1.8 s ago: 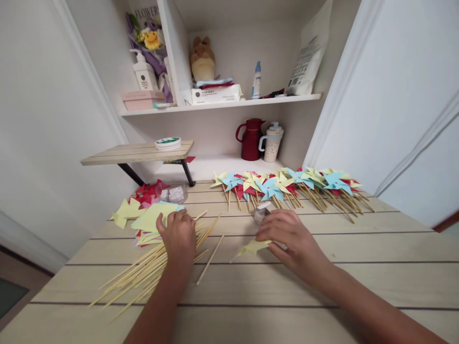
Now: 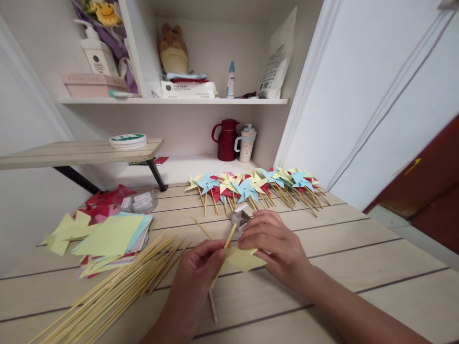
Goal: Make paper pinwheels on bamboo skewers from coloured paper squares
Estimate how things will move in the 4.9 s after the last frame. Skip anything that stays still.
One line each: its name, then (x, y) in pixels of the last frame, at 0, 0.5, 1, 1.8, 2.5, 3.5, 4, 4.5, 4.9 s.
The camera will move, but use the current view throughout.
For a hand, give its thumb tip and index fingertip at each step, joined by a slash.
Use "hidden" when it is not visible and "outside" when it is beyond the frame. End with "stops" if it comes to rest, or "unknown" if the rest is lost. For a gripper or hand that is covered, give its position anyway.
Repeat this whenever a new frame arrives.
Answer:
yellow paper pinwheel: (242, 259) (243, 260) (243, 259) (242, 262) (247, 261) (256, 269) (256, 273) stops
bamboo skewer: (224, 247) (224, 248) (218, 251) (219, 259) (225, 250) (208, 243) (229, 254) (231, 256) (234, 258)
left hand: (229, 251)/(230, 243) (229, 251)/(228, 246) (223, 246)/(224, 249) (219, 242)/(222, 253) (230, 253)/(230, 256) (212, 242)/(215, 246) (230, 258)/(236, 260) (229, 262)/(236, 260) (228, 264)/(235, 259)
right hand: (247, 247)/(241, 250) (248, 247)/(241, 251) (247, 249)/(240, 251) (248, 251)/(240, 253) (251, 251)/(245, 253) (261, 262)/(247, 261) (260, 259)/(250, 259) (259, 263)/(250, 260) (259, 266)/(250, 261)

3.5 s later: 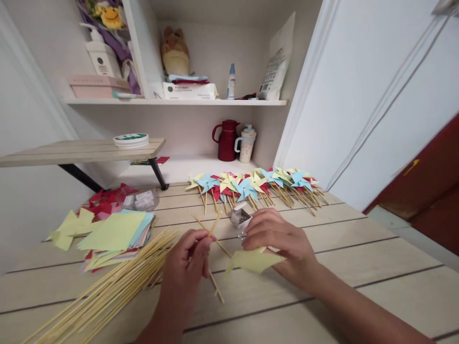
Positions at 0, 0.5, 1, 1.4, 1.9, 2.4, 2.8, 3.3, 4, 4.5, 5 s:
yellow paper pinwheel: (253, 261) (253, 264) (255, 263) (255, 264) (257, 264) (255, 264) (256, 266) (259, 265) (264, 275) (257, 266) (257, 267)
bamboo skewer: (208, 238) (228, 248) (230, 250) (233, 251) (234, 252) (234, 252) (234, 253) (235, 254) (240, 260) (231, 249) (233, 251)
left hand: (212, 236)/(215, 241) (229, 252)/(235, 254) (228, 256)/(235, 254) (227, 257)/(234, 253) (226, 258)/(236, 253) (230, 256)/(238, 255) (231, 256)/(240, 258) (229, 257)/(239, 257) (218, 274)/(237, 260) (220, 254)/(231, 249) (223, 258)/(231, 252)
right hand: (258, 253)/(245, 254) (257, 251)/(248, 251) (257, 255)/(248, 252) (256, 258)/(248, 253) (256, 255)/(249, 254) (256, 257)/(247, 255) (256, 258)/(248, 256) (257, 258)/(248, 255) (264, 263)/(246, 257) (260, 261)/(249, 257) (260, 263)/(247, 257)

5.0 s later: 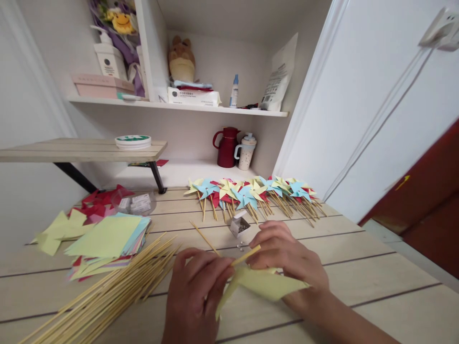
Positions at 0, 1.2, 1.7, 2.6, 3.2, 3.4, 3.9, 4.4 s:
yellow paper pinwheel: (261, 282) (265, 280) (263, 280) (259, 275) (262, 277) (246, 257) (208, 233) (186, 221)
bamboo skewer: (235, 263) (239, 266) (239, 268) (240, 271) (240, 272) (231, 256) (216, 256) (197, 272)
left hand: (224, 270)/(233, 264) (226, 271)/(236, 268) (220, 276)/(236, 265) (220, 292)/(234, 271) (221, 294)/(235, 269) (209, 271)/(226, 256) (209, 249)/(210, 249) (197, 234)/(195, 231)
right hand: (267, 278)/(251, 271) (261, 267)/(254, 271) (260, 267)/(255, 272) (256, 271)/(251, 274) (254, 263)/(254, 272) (254, 258)/(253, 244) (249, 239)/(247, 215) (217, 277)/(216, 270)

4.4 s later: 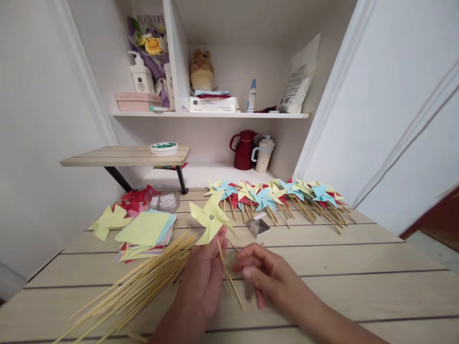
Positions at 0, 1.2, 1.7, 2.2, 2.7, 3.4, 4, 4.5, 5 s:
yellow paper pinwheel: (212, 218) (216, 218) (224, 207) (230, 203) (223, 210) (224, 211) (225, 210) (228, 206) (286, 174)
bamboo skewer: (223, 263) (231, 268) (237, 250) (242, 246) (238, 251) (239, 252) (240, 252) (242, 245) (294, 204)
left hand: (222, 230)/(220, 227) (228, 233)/(227, 228) (238, 242)/(229, 229) (223, 241)/(227, 241) (224, 238)/(227, 248) (218, 235)/(223, 244) (213, 232)/(217, 241) (211, 232)/(217, 233) (224, 238)/(221, 243)
right hand: (242, 270)/(239, 263) (231, 292)/(235, 285) (238, 269)/(240, 264) (243, 263)/(244, 258) (243, 272)/(243, 264) (243, 272)/(243, 265) (243, 270)/(244, 264) (248, 262)/(247, 257) (293, 216)/(290, 214)

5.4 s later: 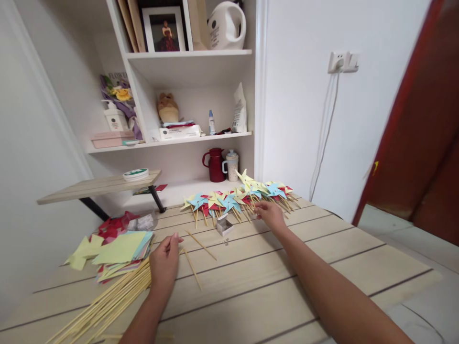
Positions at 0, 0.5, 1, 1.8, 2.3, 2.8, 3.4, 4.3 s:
yellow paper pinwheel: (247, 183) (235, 181) (204, 174) (250, 190) (249, 191) (246, 194) (242, 196) (255, 190)
bamboo skewer: (255, 203) (243, 199) (212, 191) (258, 203) (259, 204) (256, 206) (253, 210) (263, 204)
left hand: (179, 235)/(183, 242) (189, 239)/(191, 250) (187, 241)/(189, 252) (188, 240)/(189, 249) stops
right hand: (256, 210)/(254, 209) (243, 208)/(243, 204) (220, 201)/(219, 197) (264, 209)/(261, 208) (264, 212)/(262, 211) unknown

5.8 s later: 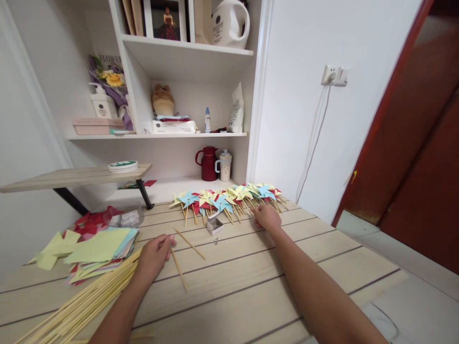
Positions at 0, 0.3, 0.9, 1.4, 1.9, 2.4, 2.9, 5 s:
yellow paper square: (98, 245) (98, 245) (98, 245) (98, 245) (98, 245) (98, 245) (111, 237) (88, 251)
left hand: (175, 235)/(175, 246) (175, 237)/(176, 247) (155, 225)/(162, 232) outside (105, 297)/(105, 309) (106, 251)/(115, 236) (121, 243)/(114, 247) (76, 253)/(83, 253)
right hand: (252, 209)/(256, 219) (255, 204)/(259, 212) (238, 204)/(240, 209) (234, 205)/(237, 212) (235, 205)/(239, 212) (231, 208)/(235, 214) (231, 206)/(235, 213) (227, 213)/(234, 221)

